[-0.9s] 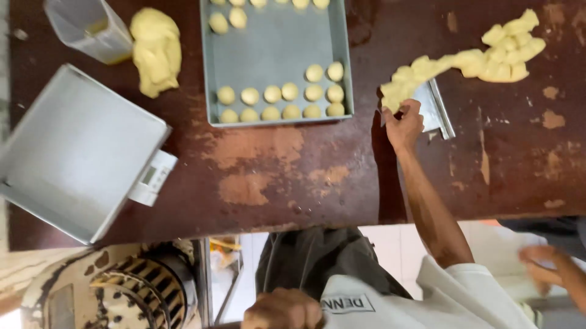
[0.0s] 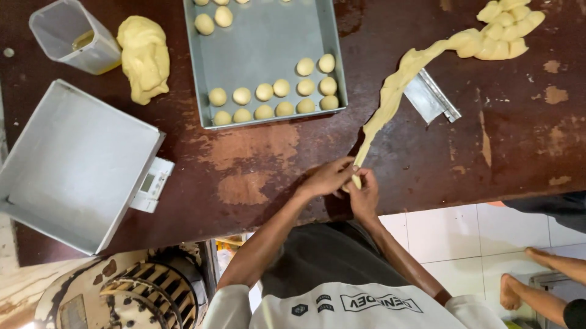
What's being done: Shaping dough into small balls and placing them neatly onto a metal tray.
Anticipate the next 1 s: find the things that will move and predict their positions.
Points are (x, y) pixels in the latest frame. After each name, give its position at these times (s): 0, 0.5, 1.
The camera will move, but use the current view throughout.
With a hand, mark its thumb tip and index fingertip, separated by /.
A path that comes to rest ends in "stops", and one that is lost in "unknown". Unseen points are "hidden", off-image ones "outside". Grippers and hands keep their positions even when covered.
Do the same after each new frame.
long lumpy strip of yellow dough: (446, 46) (459, 49) (459, 49)
small elongated piece of dough: hidden (312, 166) (281, 165)
metal dough scraper: (429, 97) (431, 97) (460, 131)
left hand: (355, 167)/(357, 160) (298, 177)/(297, 166) (262, 177)/(242, 157)
right hand: (345, 184)/(351, 177) (426, 99)/(449, 85) (460, 137)/(487, 133)

